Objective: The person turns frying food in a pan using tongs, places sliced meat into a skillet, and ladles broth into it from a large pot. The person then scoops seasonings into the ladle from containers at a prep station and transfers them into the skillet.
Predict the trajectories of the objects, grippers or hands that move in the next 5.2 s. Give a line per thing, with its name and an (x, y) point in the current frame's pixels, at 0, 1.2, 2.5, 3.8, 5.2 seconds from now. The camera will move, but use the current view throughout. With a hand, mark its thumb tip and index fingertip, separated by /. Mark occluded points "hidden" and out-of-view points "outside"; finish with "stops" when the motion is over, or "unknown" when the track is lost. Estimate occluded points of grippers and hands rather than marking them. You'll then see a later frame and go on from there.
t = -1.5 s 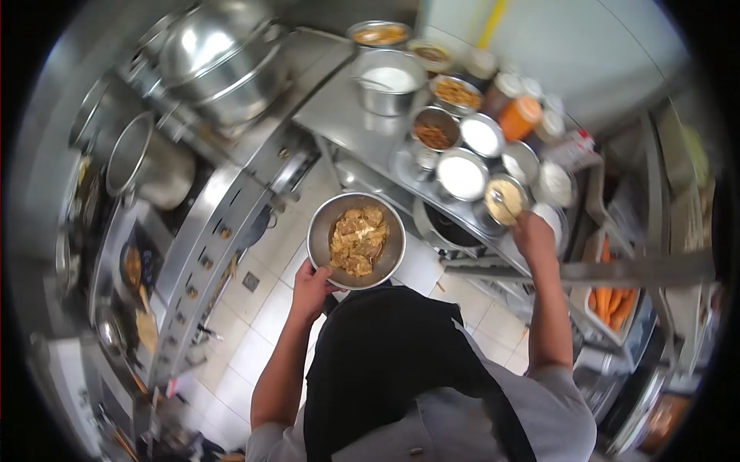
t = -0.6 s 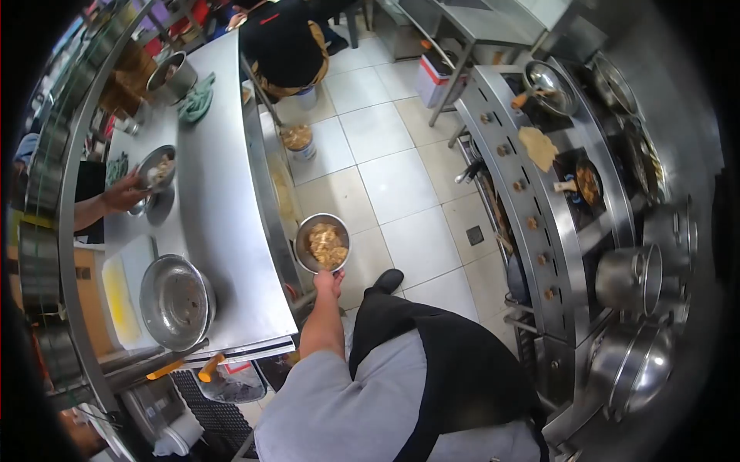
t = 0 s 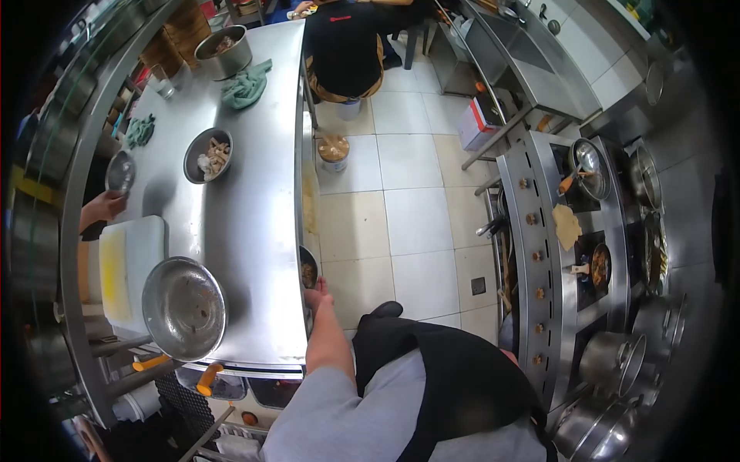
wooden chopsticks: hidden (627, 198) (634, 118) (654, 174) hidden
metal tongs: hidden (627, 205) (627, 126) (651, 171) (651, 179)
left hand: (299, 282)/(305, 279) (570, 223)/(565, 219) (610, 126)/(608, 116) (655, 160)/(652, 160) (645, 179)/(644, 177)
right hand: (491, 359)/(490, 357) (483, 370)/(483, 367) (575, 234)/(571, 238) (528, 224)/(523, 235) (498, 227)/(488, 233)

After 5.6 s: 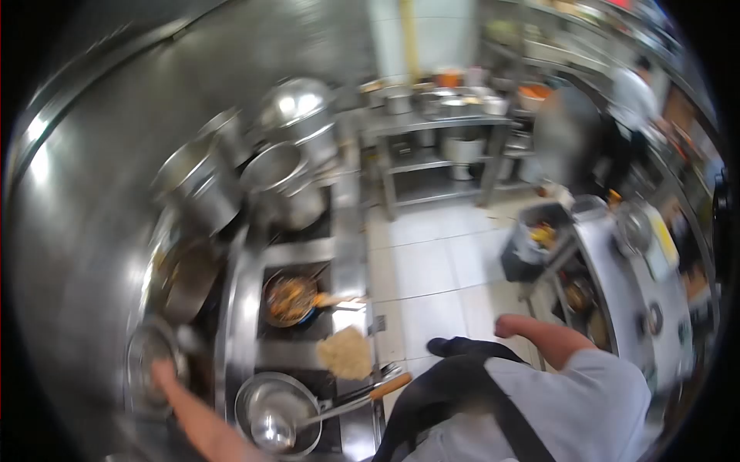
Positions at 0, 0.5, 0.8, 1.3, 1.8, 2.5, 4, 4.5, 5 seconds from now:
metal tongs: (154, 347) (148, 318) (471, 262) (603, 219) (637, 154) hidden hidden hidden hidden
blue long-neck lighter: hidden hidden hidden hidden hidden hidden hidden (370, 406) (393, 367)
left hand: (165, 360)/(165, 364) (158, 362)/(157, 354) (448, 272)/(449, 269) (548, 233)/(545, 234) (519, 274)/(514, 276) (479, 328)/(476, 334) unknown
right hand: (495, 334)/(500, 333) (463, 286)/(459, 278) (483, 268)/(478, 236) (599, 209)/(597, 221) (637, 142)/(633, 149) (621, 165)/(628, 163) (384, 393)/(382, 387) (381, 395)/(364, 402) (403, 361)/(393, 364)

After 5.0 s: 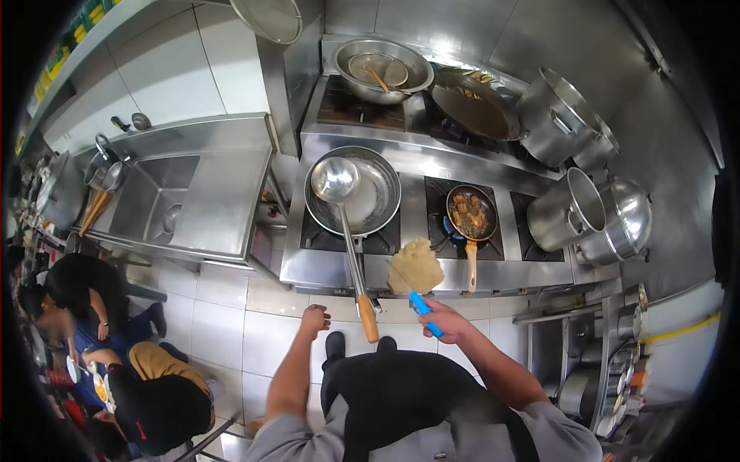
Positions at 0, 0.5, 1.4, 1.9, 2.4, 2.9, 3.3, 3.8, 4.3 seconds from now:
blue long-neck lighter: (421, 308) (377, 260) (410, 288) (230, 241) (159, 108) outside stops
steel ladle with wooden handle: (350, 243) (350, 243) (350, 243) (350, 243) (353, 240) (389, 237) (407, 244) (406, 246) (409, 253)
left hand: (323, 309)/(327, 309) (332, 284)/(347, 286) (314, 348)/(314, 353) (253, 255)/(249, 239) outside (230, 180)/(226, 171) (367, 281)/(369, 293) (357, 299)/(351, 308) (347, 285)/(352, 288)
right hand: (418, 319)/(414, 308) (373, 270)/(373, 265) (412, 308)/(415, 293) (348, 286)/(353, 257) (358, 281)/(361, 290) (402, 293)/(410, 287) (414, 299)/(414, 300) (427, 303)/(435, 302) (415, 296)/(416, 300)

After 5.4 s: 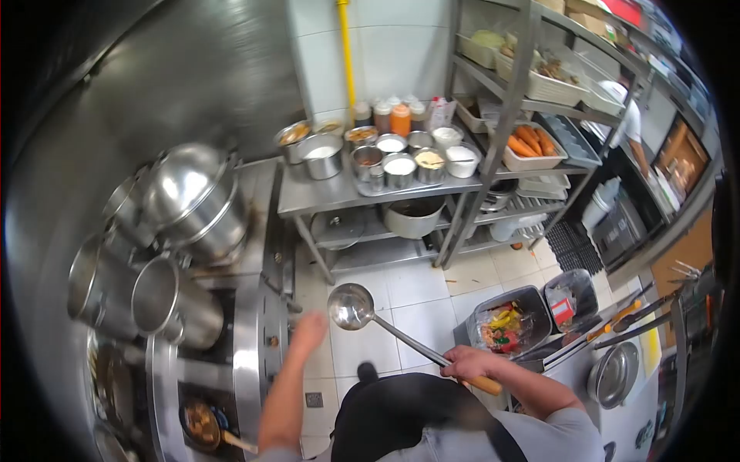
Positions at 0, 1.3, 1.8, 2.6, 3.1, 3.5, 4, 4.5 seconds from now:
steel ladle with wooden handle: (408, 340) (426, 224) (441, 220) (339, 370) outside outside (118, 404) (122, 412)
left hand: (325, 320)/(320, 318) (374, 164)/(375, 164) (366, 150)/(365, 152) (370, 429)/(373, 436) outside outside outside outside
right hand: (442, 372)/(449, 374) (453, 244)/(459, 250) (472, 233)/(477, 239) (386, 334)/(392, 324) outside outside (137, 407)/(141, 401) (136, 415)/(140, 412)

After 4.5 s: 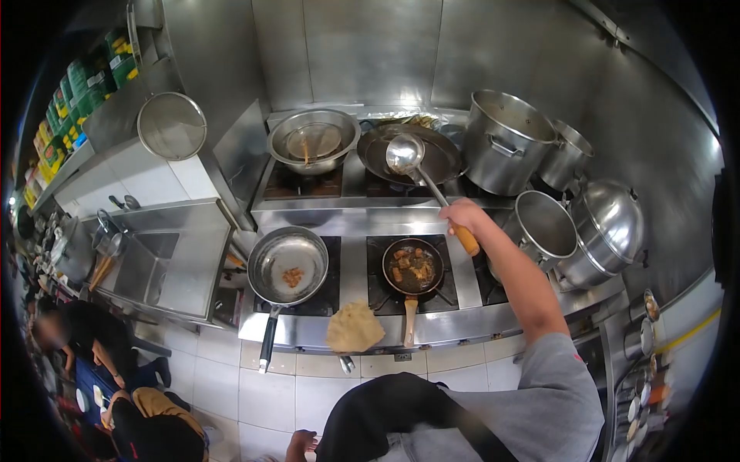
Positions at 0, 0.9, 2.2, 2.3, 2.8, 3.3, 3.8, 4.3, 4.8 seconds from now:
steel ladle with wooden handle: (434, 189) (325, 302) (296, 324) (296, 331) (292, 354) (266, 329) (257, 335) (273, 340) (284, 354)
left hand: (317, 432)/(317, 436) (300, 441)/(302, 451) outside outside unknown
right hand: (441, 212)/(445, 218) (343, 333)/(341, 325) (312, 351)/(319, 352) (312, 356)/(319, 357) (306, 375)/(311, 378) (273, 344)/(280, 347) (266, 351)/(274, 354) (281, 354)/(286, 357) (297, 370)/(300, 372)

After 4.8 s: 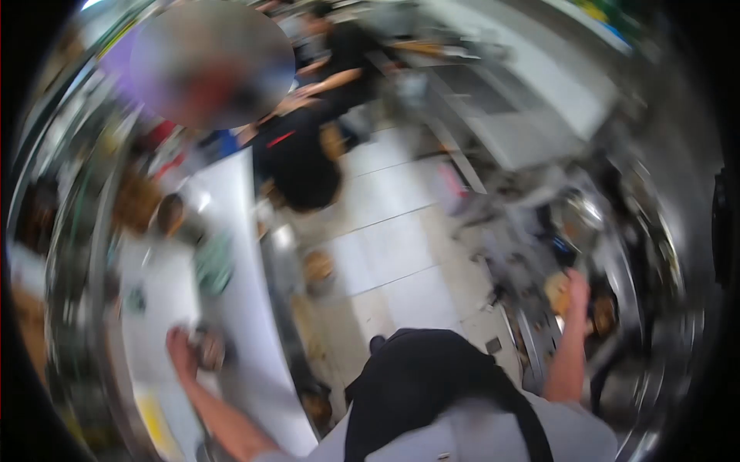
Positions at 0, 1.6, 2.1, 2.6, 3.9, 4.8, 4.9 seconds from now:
steel ladle with wooden handle: (578, 254) (615, 268) (596, 240) (595, 261) (609, 269) hidden hidden
small steel bowl for sliced meat: (209, 348) (209, 348) (209, 348) (239, 305) (596, 173) hidden hidden
left hand: (182, 336)/(182, 329) (684, 238)/(690, 231) (253, 334)/(257, 334) (245, 319)/(243, 314) (584, 173)/(582, 171) unknown
right hand: (570, 270)/(564, 272) (612, 283)/(608, 288) (583, 268)/(587, 268) (586, 281)/(585, 283) (601, 301)/(602, 302) unknown

